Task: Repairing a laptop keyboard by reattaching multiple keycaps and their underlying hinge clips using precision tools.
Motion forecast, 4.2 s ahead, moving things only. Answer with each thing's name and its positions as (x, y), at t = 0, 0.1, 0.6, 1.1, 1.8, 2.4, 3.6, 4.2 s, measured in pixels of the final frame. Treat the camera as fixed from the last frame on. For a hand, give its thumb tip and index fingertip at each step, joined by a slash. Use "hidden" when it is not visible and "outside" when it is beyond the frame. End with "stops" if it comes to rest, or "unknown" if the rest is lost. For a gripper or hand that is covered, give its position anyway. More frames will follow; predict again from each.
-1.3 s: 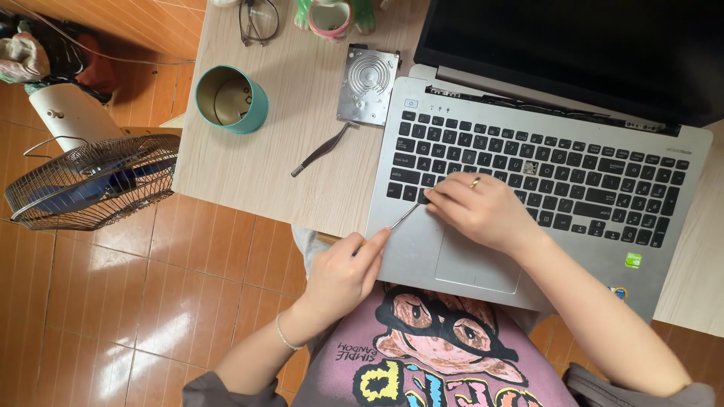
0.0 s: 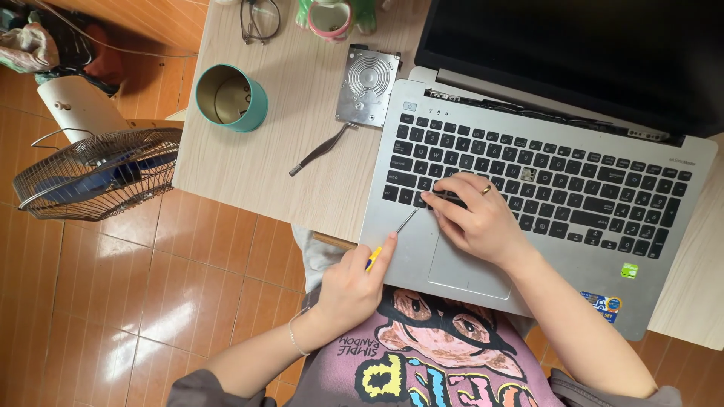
small yellow-handled screwdriver: (390, 239) (391, 236) (404, 227) (379, 228) (381, 231) (383, 234) (377, 229) (373, 225)
left hand: (376, 268)/(393, 233) (377, 266)/(395, 231) (395, 254)/(407, 220) (361, 262)/(374, 231) (407, 201)/(405, 192) (366, 267)/(383, 230) (357, 263)/(369, 231) (361, 248)/(367, 227)
right hand: (438, 211)/(426, 196) (439, 211)/(425, 196) (430, 210)/(428, 193) (432, 208)/(432, 194) (417, 232)/(417, 187) (419, 224)/(411, 188) (417, 207)/(417, 194) (426, 200)/(429, 200)

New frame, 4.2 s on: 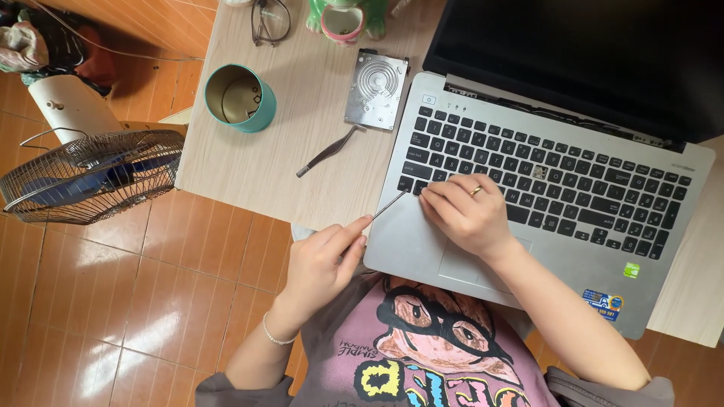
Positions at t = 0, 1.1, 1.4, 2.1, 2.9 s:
small yellow-handled screwdriver: (376, 215) (382, 206) (379, 200) (396, 201) (396, 208)
left hand: (363, 238)/(369, 216) (368, 213)/(376, 208) (373, 207)/(375, 204) (377, 225)/(377, 210) (383, 229)/(390, 209)
right hand: (428, 192)/(432, 192) (422, 218)/(425, 195) (418, 222)/(428, 191) (418, 221)/(426, 190) (420, 217)/(430, 187)

